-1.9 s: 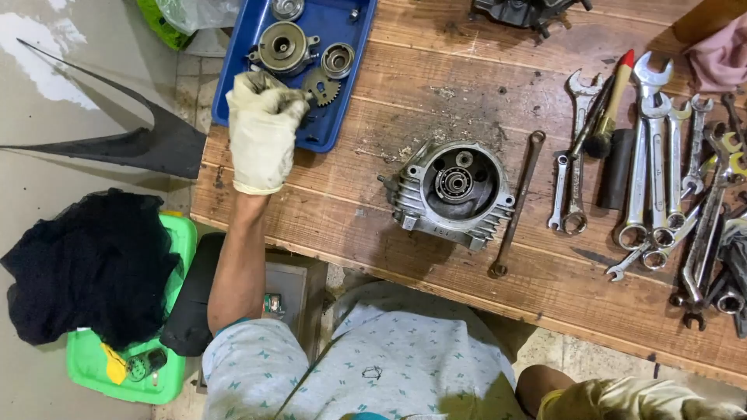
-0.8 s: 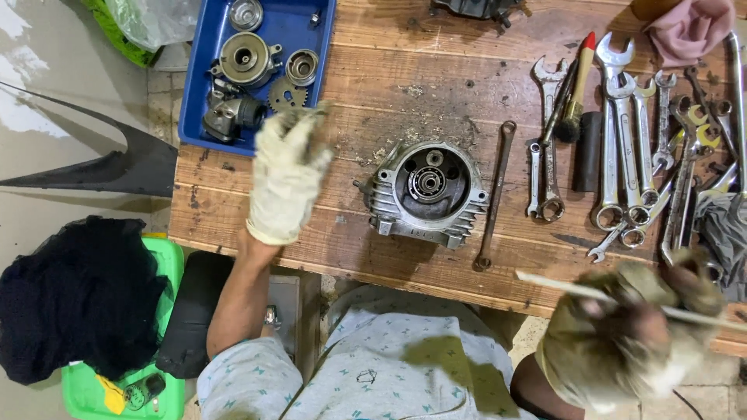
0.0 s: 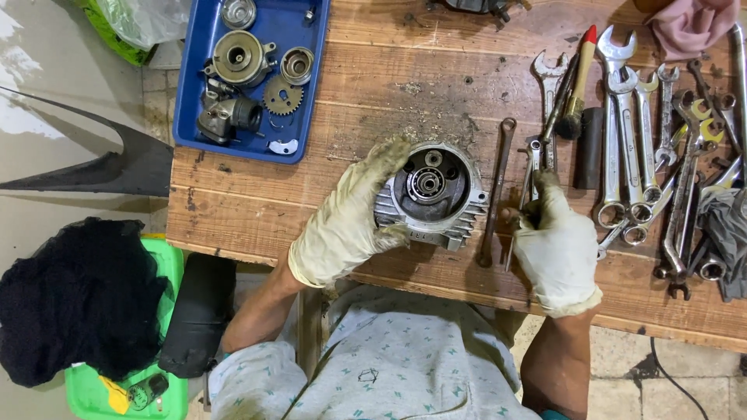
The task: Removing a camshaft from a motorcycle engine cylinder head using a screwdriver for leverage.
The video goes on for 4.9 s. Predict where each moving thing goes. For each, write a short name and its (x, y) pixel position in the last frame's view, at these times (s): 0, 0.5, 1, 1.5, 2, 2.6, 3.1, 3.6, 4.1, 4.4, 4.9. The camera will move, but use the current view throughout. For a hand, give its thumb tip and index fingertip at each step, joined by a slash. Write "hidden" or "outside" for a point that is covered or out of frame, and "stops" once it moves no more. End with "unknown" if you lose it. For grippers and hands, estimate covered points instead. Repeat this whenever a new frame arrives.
grey metal cylinder head: (427, 190) (427, 190) (425, 193) (417, 229) (418, 163) (423, 133) (434, 136) stops
long steel bolt: (560, 97) (560, 97) (560, 97) (560, 97) (560, 97) (560, 97) (560, 97) (560, 97) (560, 97) (560, 97) (584, 105)
left hand: (416, 234)/(402, 152) (379, 217)/(387, 130) (401, 158)/(408, 127) (400, 222)/(407, 161) (374, 180)/(373, 94) (396, 148)/(386, 93) (399, 155)/(396, 90) (406, 150)/(395, 87) (408, 150)/(393, 87) (404, 147)/(391, 86) (410, 152)/(403, 88)
right hand: (509, 210)/(536, 167) (504, 201)/(535, 161) (448, 217)/(483, 167) (438, 252)/(468, 206) (440, 187)/(464, 126) (469, 149)/(467, 99) (550, 200)/(567, 169) (539, 235)/(550, 224) (573, 209)/(588, 196) (530, 138)/(549, 147) (580, 152)/(574, 155)

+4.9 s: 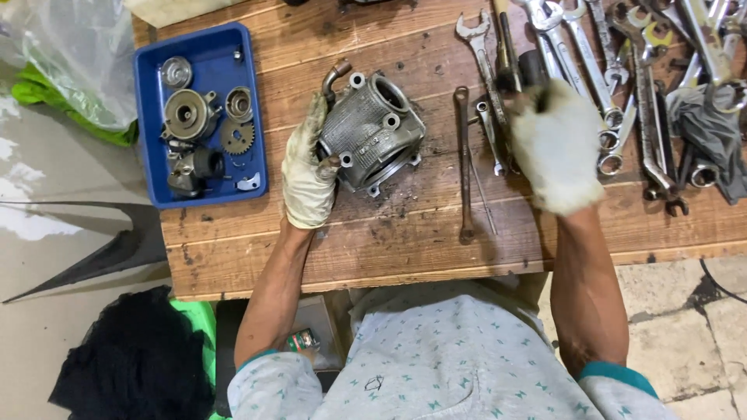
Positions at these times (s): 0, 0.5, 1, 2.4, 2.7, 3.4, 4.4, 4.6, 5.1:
long steel bolt: (511, 56) (446, 214) (418, 216) (419, 206) (420, 203) stops
left hand: (345, 157)/(327, 98) (402, 212)/(400, 187) (425, 191)/(427, 190) (401, 179)/(404, 178) (413, 166)/(412, 164) (420, 164)/(415, 162) (388, 181)/(397, 189) (420, 181)/(419, 175) (429, 188)/(423, 191)
right hand: (514, 104)/(512, 108) (472, 250)/(469, 243) (435, 247)/(443, 233) (435, 228)/(445, 217) (441, 223)/(447, 214) (439, 227)/(440, 223) (430, 225)/(438, 213) (439, 226)/(440, 223) (433, 229)/(435, 224)

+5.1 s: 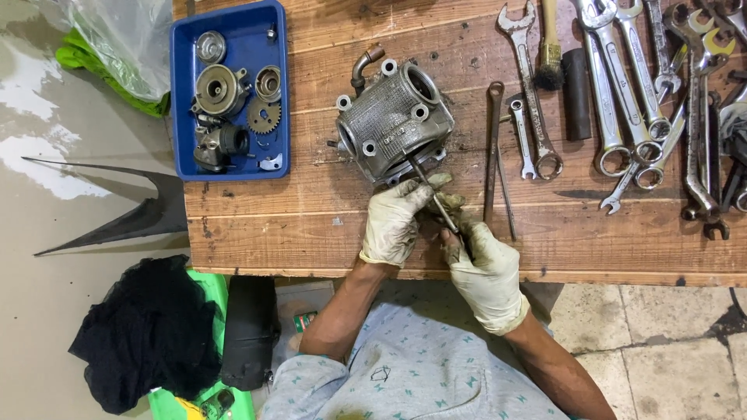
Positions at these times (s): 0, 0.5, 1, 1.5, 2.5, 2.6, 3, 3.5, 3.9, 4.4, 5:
left hand: (451, 184)/(444, 187) (454, 179)/(445, 186) (447, 175)/(441, 173) (436, 173)/(434, 172) (444, 175)/(441, 172) (445, 179)/(441, 175) (438, 180)/(437, 175) (441, 183)/(444, 181) (443, 180)/(447, 180) (447, 182)/(447, 178) (440, 179)/(439, 173)
right hand: (450, 226)/(453, 222) (453, 227)/(457, 223) (452, 228)/(454, 223) (450, 223)/(459, 216) (453, 226)/(457, 219) (451, 225)/(455, 221) (454, 233)/(470, 214) (507, 321)/(511, 305) (520, 360)/(526, 345) (511, 378)/(524, 354) (448, 230)/(459, 220)

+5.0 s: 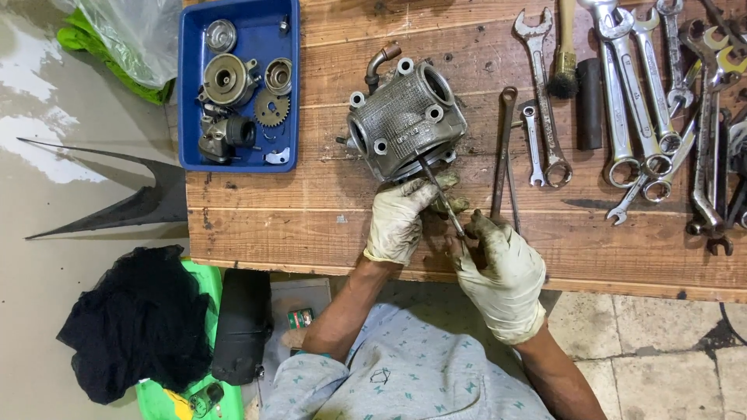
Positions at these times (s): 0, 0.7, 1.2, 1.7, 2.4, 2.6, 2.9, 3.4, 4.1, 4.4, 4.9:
left hand: (449, 180)/(448, 175) (456, 179)/(449, 180) (424, 188)/(432, 192) (414, 192)/(427, 203) (386, 172)/(355, 137) (396, 170)/(366, 134) (402, 171)/(372, 132) (405, 169)/(380, 132) (405, 177)/(380, 134) stops

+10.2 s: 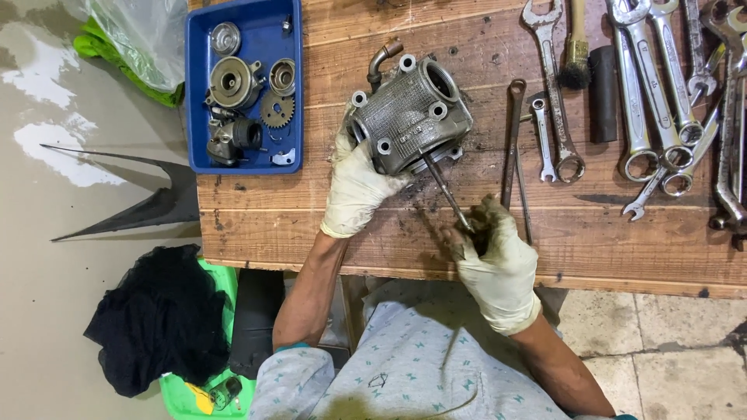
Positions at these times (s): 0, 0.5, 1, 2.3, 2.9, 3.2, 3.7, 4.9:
left hand: (417, 171)/(389, 142) (411, 175)/(387, 140) (408, 168)/(387, 137) (373, 185)/(358, 162) (381, 183)/(366, 161) stops
right hand: (452, 220)/(480, 202) (461, 215)/(467, 213) (475, 219)/(473, 220) (464, 215)/(465, 213) (462, 213)/(469, 208) (451, 215)/(476, 197) (461, 214)/(467, 209) (461, 213)/(468, 205)

